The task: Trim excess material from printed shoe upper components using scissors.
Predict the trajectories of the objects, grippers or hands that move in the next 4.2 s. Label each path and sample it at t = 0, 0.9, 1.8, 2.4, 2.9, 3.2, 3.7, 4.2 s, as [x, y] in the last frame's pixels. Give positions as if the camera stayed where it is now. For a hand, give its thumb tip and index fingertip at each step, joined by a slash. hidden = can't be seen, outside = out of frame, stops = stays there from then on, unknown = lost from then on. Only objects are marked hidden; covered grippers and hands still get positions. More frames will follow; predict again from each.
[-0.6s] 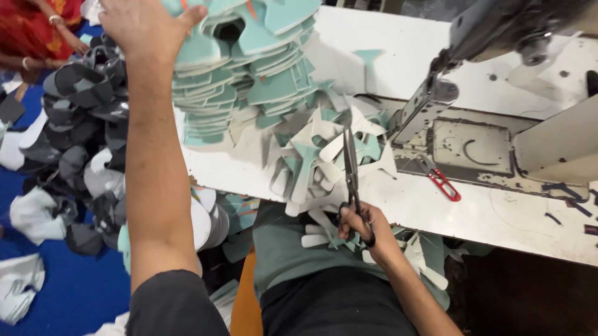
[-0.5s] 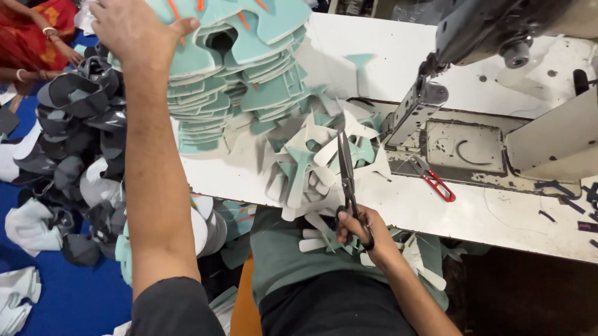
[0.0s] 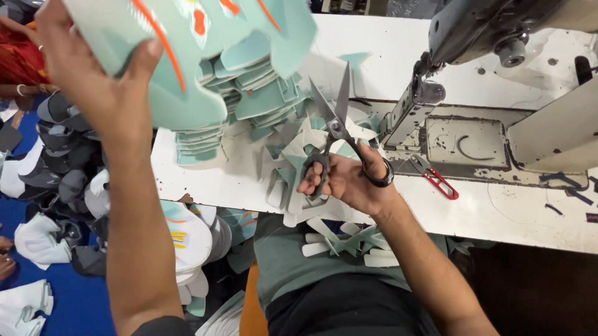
black-handled scissors: [336, 129] [354, 135] [349, 241] [348, 209] stops
mint and white printed shoe upper: [182, 28] [188, 52] [265, 132] [289, 145] [309, 149] [314, 153] [315, 150] [323, 148]
left hand: [159, 49]/[92, 13] [172, 128]/[91, 103] [270, 181]/[257, 159] [291, 192]/[284, 172] [301, 195]/[295, 173] [296, 189]/[292, 178] [299, 186]/[297, 175] [293, 172]/[281, 148]
right hand: [361, 139]/[318, 173] [367, 152]/[355, 173] [336, 251]/[322, 245] [340, 246]/[340, 233] [346, 246]/[353, 228] [353, 244]/[350, 234] [360, 245]/[348, 221] [355, 242]/[358, 247]

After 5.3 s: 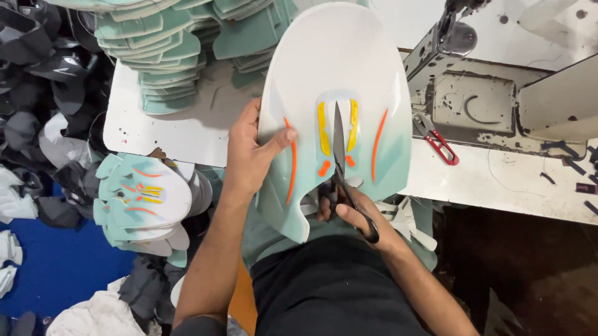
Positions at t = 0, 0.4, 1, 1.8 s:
black-handled scissors: [339, 174] [342, 173] [333, 168] [319, 149]
mint and white printed shoe upper: [336, 121] [332, 123] [314, 129] [318, 136]
left hand: [296, 129]/[283, 106] [296, 135]/[282, 111] [279, 118]/[265, 90] [271, 151]/[262, 126]
right hand: [340, 208]/[326, 209] [334, 205]/[335, 214] [326, 203]/[331, 211] [325, 193]/[317, 180]

